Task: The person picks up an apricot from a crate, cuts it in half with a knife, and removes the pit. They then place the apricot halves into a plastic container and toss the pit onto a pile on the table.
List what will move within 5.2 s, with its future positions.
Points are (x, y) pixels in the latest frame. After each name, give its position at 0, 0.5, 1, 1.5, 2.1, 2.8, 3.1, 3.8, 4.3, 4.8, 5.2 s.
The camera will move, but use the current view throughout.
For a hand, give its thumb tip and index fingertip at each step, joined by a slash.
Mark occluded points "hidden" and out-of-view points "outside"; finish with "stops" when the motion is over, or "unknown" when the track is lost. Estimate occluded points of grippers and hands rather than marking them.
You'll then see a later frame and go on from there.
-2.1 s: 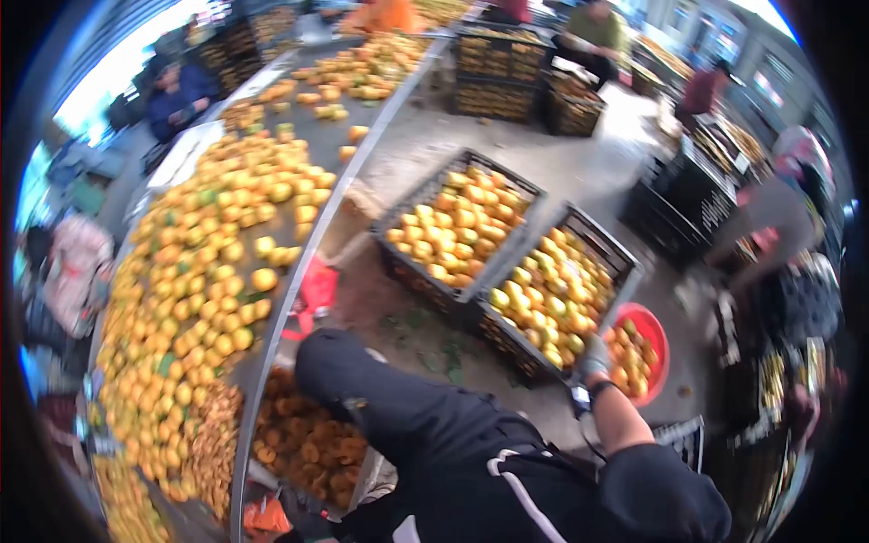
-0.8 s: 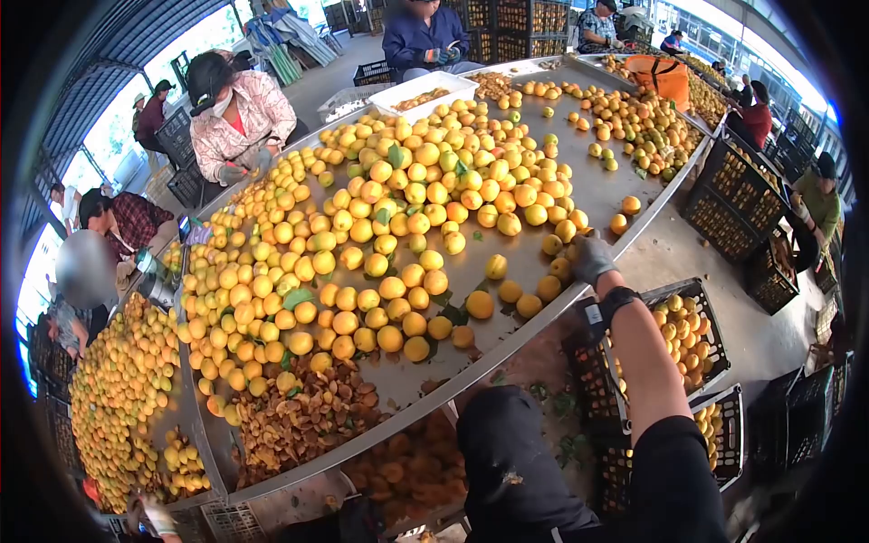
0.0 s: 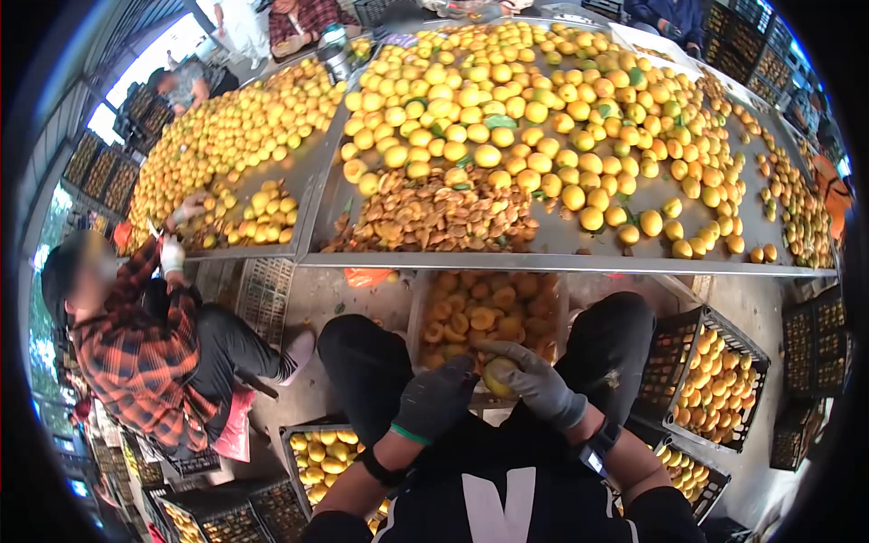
red-handled curved knife: (483, 340) (496, 380) (459, 359) (487, 383) (488, 364) (488, 351) (447, 335) (477, 390) (478, 383) (475, 374) (476, 369)
yellow apricot: (500, 376) (513, 384) (504, 380) (509, 380) (507, 361) (505, 365) (530, 341) (515, 364) (511, 361) (509, 352) (507, 345)
left hand: (473, 380)/(467, 367) (483, 413)/(494, 399) (471, 397)/(480, 391) (477, 395)/(473, 376) (484, 384)/(475, 364) (498, 389)/(482, 356) (463, 361)/(454, 333) (479, 405)/(474, 385) (470, 388)/(475, 370) (469, 382)/(472, 359) (477, 384)/(473, 359)
right hand: (501, 368)/(484, 351) (504, 387)/(497, 375) (495, 407)/(493, 364) (491, 401)/(500, 363) (492, 379)/(501, 342) (498, 371)/(495, 350) (540, 349)/(525, 315) (500, 401)/(505, 343) (489, 391)/(504, 338) (484, 385)/(500, 335) (490, 374)/(500, 320)

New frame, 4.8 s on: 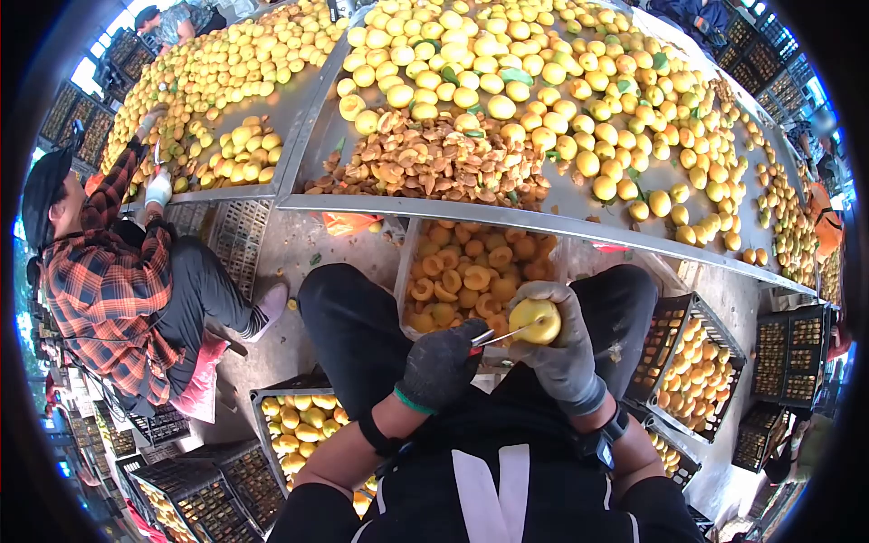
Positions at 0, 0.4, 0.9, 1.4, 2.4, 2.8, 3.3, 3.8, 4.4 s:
red-handled curved knife: (485, 341) (489, 335) (486, 332) (483, 328) (472, 322) (479, 326) (487, 335) stops
yellow apricot: (535, 320) (532, 312) (534, 308) (521, 304) (492, 305) (499, 308) (508, 312) (508, 316) (502, 311)
left hand: (477, 349)/(483, 324) (489, 352)/(484, 325) (485, 350)/(480, 326) (480, 341)/(471, 324) (460, 332)/(460, 308) (460, 338)/(464, 313) (486, 347)/(479, 284) (500, 346)/(495, 280) (502, 357)/(492, 280)
right hand: (507, 356)/(530, 301) (516, 344)/(528, 283) (539, 328)/(533, 271) (516, 319)/(516, 275) (514, 302)/(484, 292) (503, 315)/(496, 284) (507, 320)/(499, 290) (499, 335)/(514, 272) (489, 326)/(494, 298)

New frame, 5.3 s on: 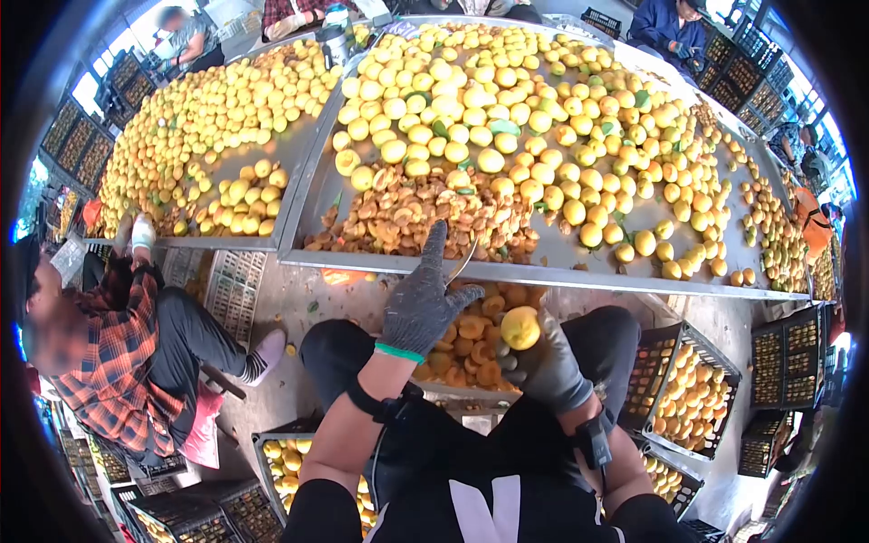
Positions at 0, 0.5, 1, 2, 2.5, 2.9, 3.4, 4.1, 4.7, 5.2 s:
red-handled curved knife: (448, 281) (458, 215) (446, 231) (446, 231) (446, 231) (446, 231) (446, 231) (446, 231) (450, 226) (470, 264)
yellow apricot: (520, 327) (520, 303) (501, 339) (504, 360) (507, 358) (506, 370) (508, 344) (461, 348) (503, 332) (495, 296)
left hand: (477, 298)/(434, 229) (483, 248)/(468, 189) (504, 345)/(510, 302) (526, 367)/(515, 328) (512, 342)/(508, 327) (531, 368)/(519, 344) (498, 332)/(497, 320) (474, 343)/(475, 325) (446, 253)/(430, 224) (439, 267)/(437, 252)
right hand: (551, 307)/(510, 324) (544, 279)/(500, 304) (518, 299)/(478, 304) (519, 335)/(497, 328) (508, 331)/(507, 326) (517, 350)/(508, 334) (521, 336)/(516, 331) (504, 342)/(512, 320) (508, 324)/(494, 310) (493, 283)/(484, 272)

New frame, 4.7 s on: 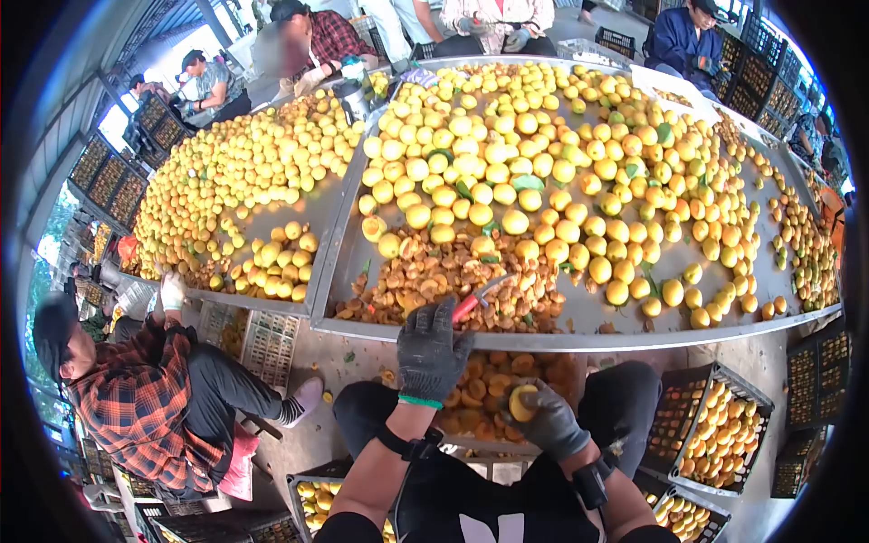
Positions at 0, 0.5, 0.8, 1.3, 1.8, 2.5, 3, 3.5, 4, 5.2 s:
red-handled curved knife: (474, 299) (494, 334) (509, 390) (499, 414) (460, 398) (404, 417) (421, 434) (431, 420) (421, 437) (432, 410)
yellow apricot: (523, 402) (513, 373) (515, 401) (517, 447) (492, 488) (498, 478) (497, 488) stops
left hand: (467, 332)/(450, 306) (461, 344)/(459, 331) (499, 418)/(496, 400) (484, 443)/(481, 432) (479, 445)/(480, 436) (432, 432)/(448, 433) (449, 447)/(456, 455) (448, 436)/(462, 439) (440, 448)/(449, 451) (444, 411)/(457, 431)
right hand: (528, 395)/(516, 380) (511, 362)/(504, 348) (514, 386)/(503, 377) (520, 437)/(504, 418) (490, 470)/(472, 472) (499, 474)/(483, 461) (493, 492)/(486, 466) (486, 490)/(486, 468) (488, 490)/(484, 469) (484, 498)/(485, 483)

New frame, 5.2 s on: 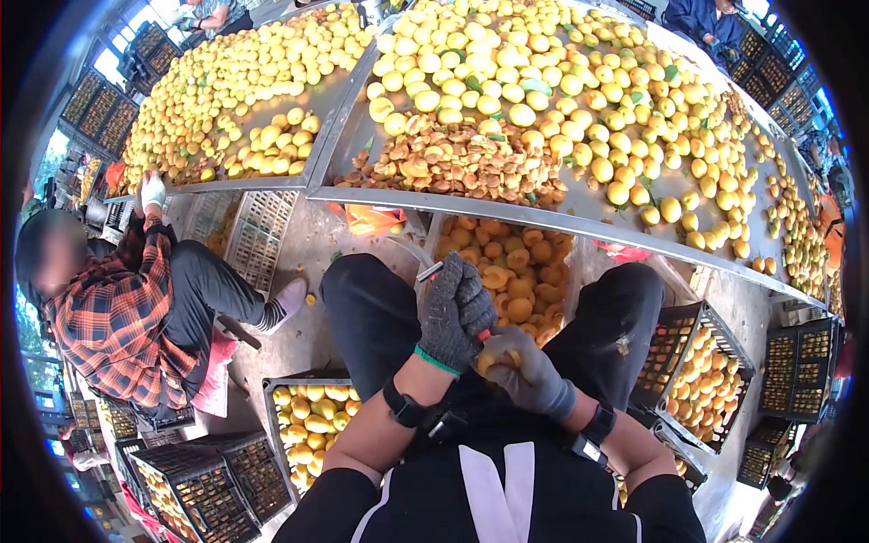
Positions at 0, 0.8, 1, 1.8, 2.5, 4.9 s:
red-handled curved knife: (432, 271) (409, 267) (408, 267) (413, 265) (491, 258) hidden
yellow apricot: (497, 361) (516, 319) (516, 310) (512, 253) hidden hidden
yellow apricot: (669, 209) (669, 209) (669, 209) (669, 209) (674, 205) (572, 323)
left hand: (451, 256)/(464, 279) (424, 257)/(438, 275) (423, 259)/(436, 276) (427, 259)/(435, 269) (495, 255)/(498, 261) (514, 359)/(529, 315)
right hand: (487, 374)/(491, 349) (521, 300)/(508, 297) (528, 288)/(513, 286) (519, 247)/(506, 246) (670, 200)/(678, 189) (577, 340)/(585, 309)

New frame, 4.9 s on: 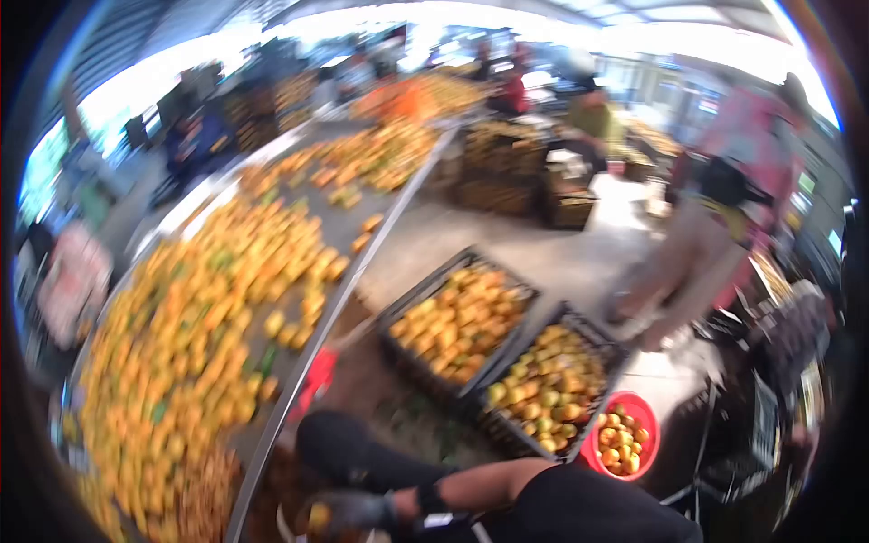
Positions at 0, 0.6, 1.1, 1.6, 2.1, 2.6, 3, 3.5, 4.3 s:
yellow apricot: (319, 516) outside outside outside outside (323, 542) (302, 526) (303, 538) outside
right hand: (322, 529)/(303, 512) outside outside outside outside outside (294, 531)/(277, 526) outside/(278, 539) outside

